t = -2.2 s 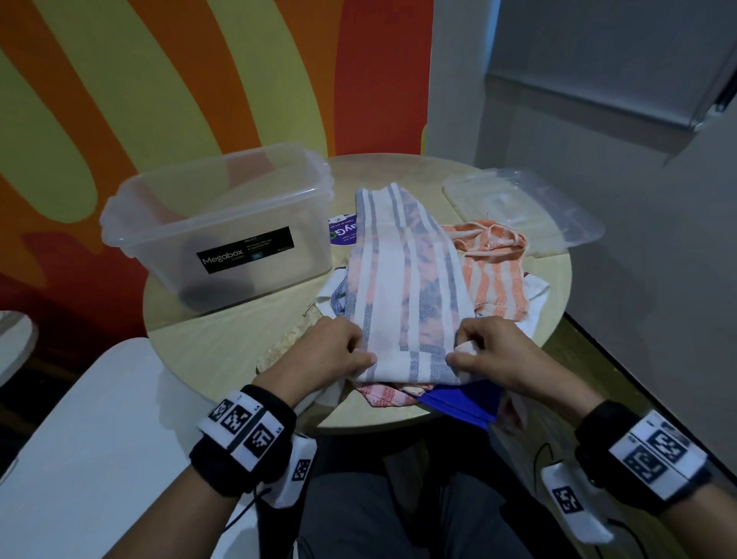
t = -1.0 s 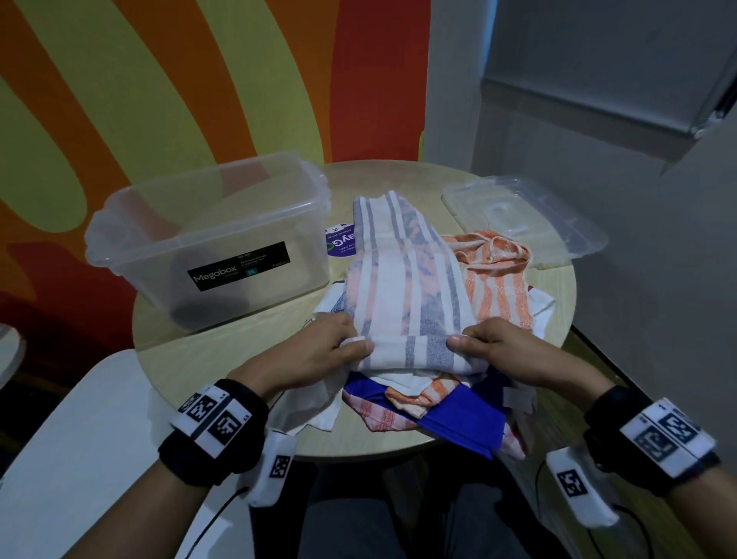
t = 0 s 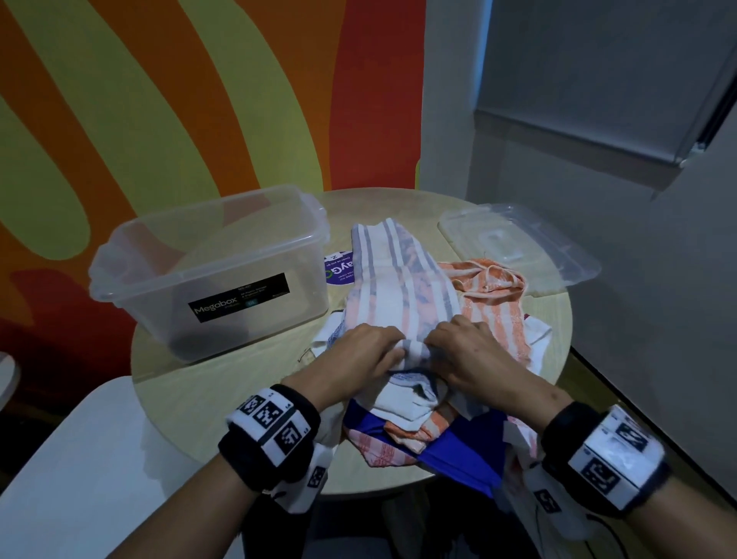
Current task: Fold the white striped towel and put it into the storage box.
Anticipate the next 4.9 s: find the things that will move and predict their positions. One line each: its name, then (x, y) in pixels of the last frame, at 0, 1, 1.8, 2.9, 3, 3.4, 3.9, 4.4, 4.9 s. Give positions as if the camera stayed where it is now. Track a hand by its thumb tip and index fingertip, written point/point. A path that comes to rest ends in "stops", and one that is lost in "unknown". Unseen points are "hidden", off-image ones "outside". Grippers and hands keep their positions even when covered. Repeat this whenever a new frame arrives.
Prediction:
white striped towel: (401, 300) (408, 325) (407, 321) (407, 336) (407, 334) (401, 318) (401, 296) (411, 346) (421, 338)
left hand: (399, 350)/(389, 359) (401, 354)/(380, 354) (415, 348)/(394, 349) (400, 385)/(388, 372) (396, 368)/(388, 363) (388, 345)/(383, 347) (378, 310)/(372, 303) (381, 366)/(364, 374) (422, 389)/(405, 358)
right hand: (421, 363)/(431, 359) (429, 378)/(438, 379) (442, 339)/(444, 336) (429, 374)/(434, 371) (429, 367)/(439, 359) (436, 373)/(429, 362) (443, 310)/(446, 304) (449, 367)/(449, 368) (447, 359)/(452, 366)

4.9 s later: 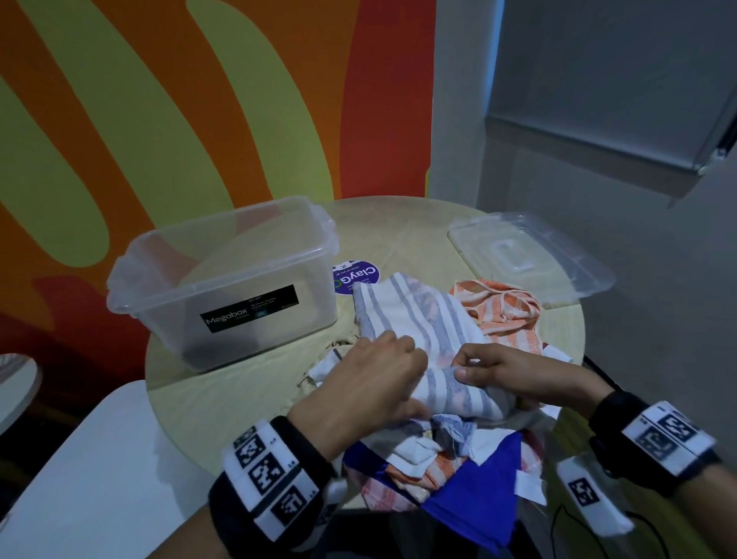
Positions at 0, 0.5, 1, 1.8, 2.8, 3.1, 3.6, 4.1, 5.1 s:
white striped towel: (428, 352) (419, 337) (426, 358) (424, 337) (421, 322) (421, 305) (421, 352) (431, 341) (430, 334)
left hand: (429, 404)/(412, 372) (415, 354)/(409, 357) (413, 372)/(391, 373) (415, 363)/(403, 350) (393, 354)/(401, 326) (393, 323)/(400, 301) (415, 377)/(397, 360) (421, 368)/(411, 342) (418, 330)/(411, 325)
right hand: (455, 373)/(459, 380) (445, 397)/(438, 363) (452, 364)/(444, 359) (445, 377)/(444, 348) (435, 366)/(437, 342) (442, 330)/(442, 310) (438, 384)/(440, 363) (430, 349)/(435, 355) (464, 351)/(451, 324)

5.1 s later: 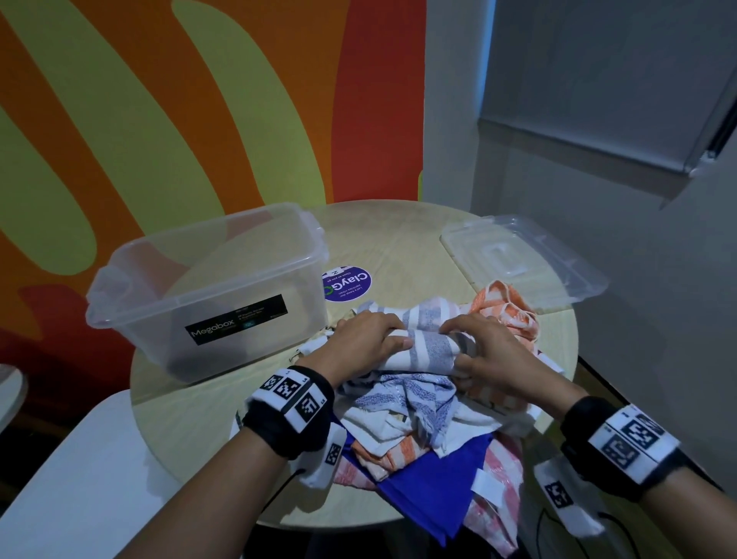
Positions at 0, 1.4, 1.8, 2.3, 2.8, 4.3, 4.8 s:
white striped towel: (421, 343) (420, 306) (421, 325) (412, 335) (418, 415) (420, 342) (416, 394)
left hand: (409, 339)/(402, 333) (393, 323)/(388, 301) (397, 341)/(388, 321) (396, 356)/(396, 328) (402, 431)/(382, 426) (380, 366)/(372, 349) (413, 454)/(389, 414)
right hand: (456, 360)/(442, 332) (459, 328)/(463, 284) (468, 315)/(463, 283) (449, 360)/(430, 325) (450, 452)/(429, 408) (478, 361)/(473, 371) (432, 452)/(419, 387)

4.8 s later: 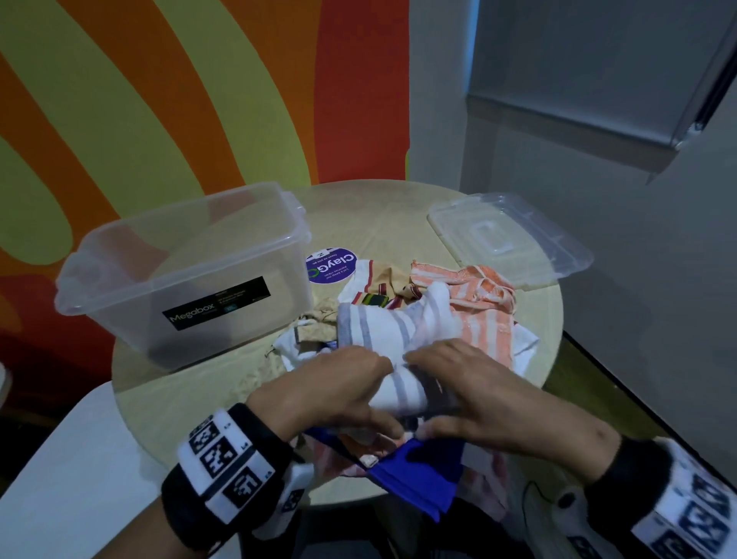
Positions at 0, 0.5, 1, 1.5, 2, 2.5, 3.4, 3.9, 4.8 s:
white striped towel: (401, 371) (384, 375) (401, 371) (388, 359) (399, 348) (386, 324) (227, 187) (180, 205) (169, 297)
left hand: (398, 431)/(375, 392) (339, 303)/(337, 307) (401, 409)/(386, 375) (387, 353)/(380, 351) (388, 363)/(384, 335) (379, 300)/(368, 313) (239, 187)/(252, 179) (139, 295)/(150, 299) (116, 303)/(116, 283)
right hand: (416, 427)/(403, 364) (416, 417)/(408, 399) (407, 402)/(403, 371) (396, 391)/(399, 360) (399, 340)/(398, 341) (403, 342)/(413, 329) (249, 233)/(261, 196) (183, 221)/(195, 194) (178, 298)/(203, 280)

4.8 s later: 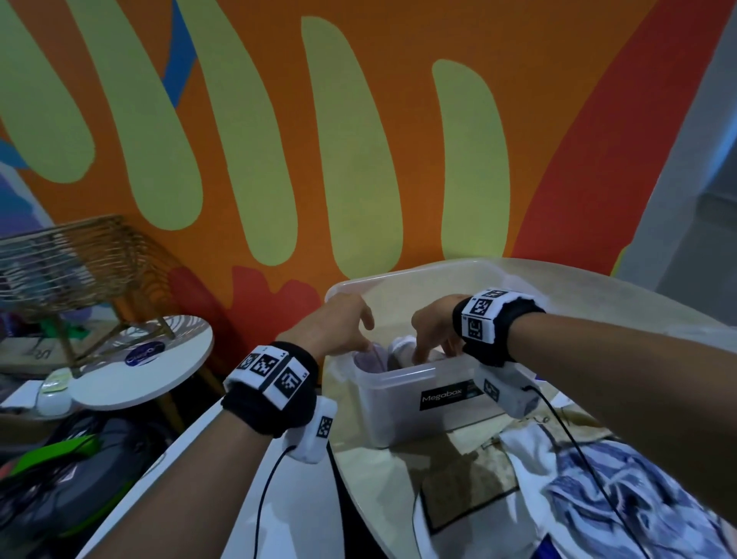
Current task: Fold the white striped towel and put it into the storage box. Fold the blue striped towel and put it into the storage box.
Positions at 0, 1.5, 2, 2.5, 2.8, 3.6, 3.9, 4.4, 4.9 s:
white striped towel: (409, 353) hidden hidden (485, 373) (485, 373) hidden hidden hidden hidden
blue striped towel: (628, 498) (628, 498) (628, 498) (632, 534) (692, 527) outside outside (724, 411) outside
left hand: (371, 345)/(370, 325) (448, 368)/(456, 350) (575, 444)/(551, 413) (636, 491)/(619, 456) (661, 444)/(644, 450) outside outside (715, 279)/(697, 266) outside
right hand: (418, 358)/(440, 346) (536, 351)/(530, 351) (585, 429)/(595, 431) (631, 482)/(649, 486) (705, 391)/(710, 409) outside outside outside outside

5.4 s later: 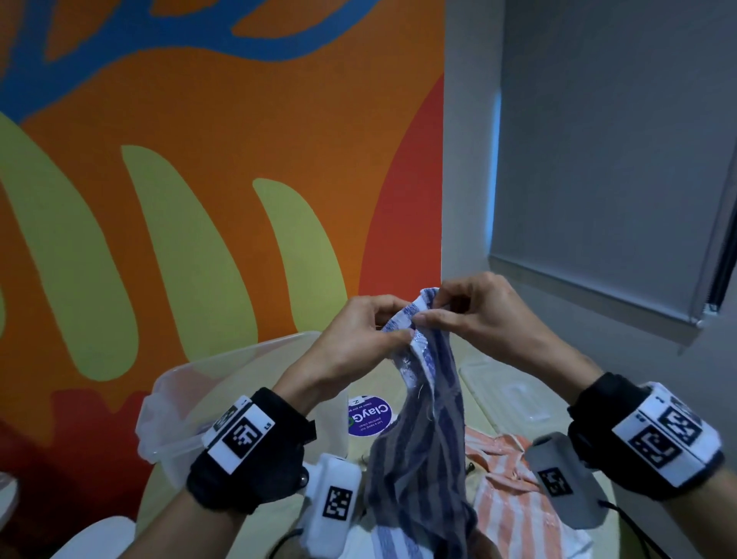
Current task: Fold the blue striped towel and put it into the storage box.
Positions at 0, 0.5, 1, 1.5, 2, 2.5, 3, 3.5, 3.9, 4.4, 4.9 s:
blue striped towel: (424, 432) (417, 435) (408, 435) (401, 415) (432, 391) (436, 418) (426, 310) (424, 477) (424, 475) (429, 501) (426, 496)
left hand: (408, 335)/(423, 324) (413, 312)/(425, 325) (401, 310)/(415, 285) (380, 289)/(382, 304) (398, 237)/(392, 218) (416, 407)/(414, 412) (397, 357)/(408, 338) outside/(451, 526) outside/(458, 550) outside outside
right hand: (416, 318)/(443, 327) (412, 315)/(416, 314) (411, 318)/(438, 310) (425, 301)/(448, 307) (419, 277)/(415, 259) (431, 281)/(430, 286) (438, 313)/(437, 320) outside outside outside outside

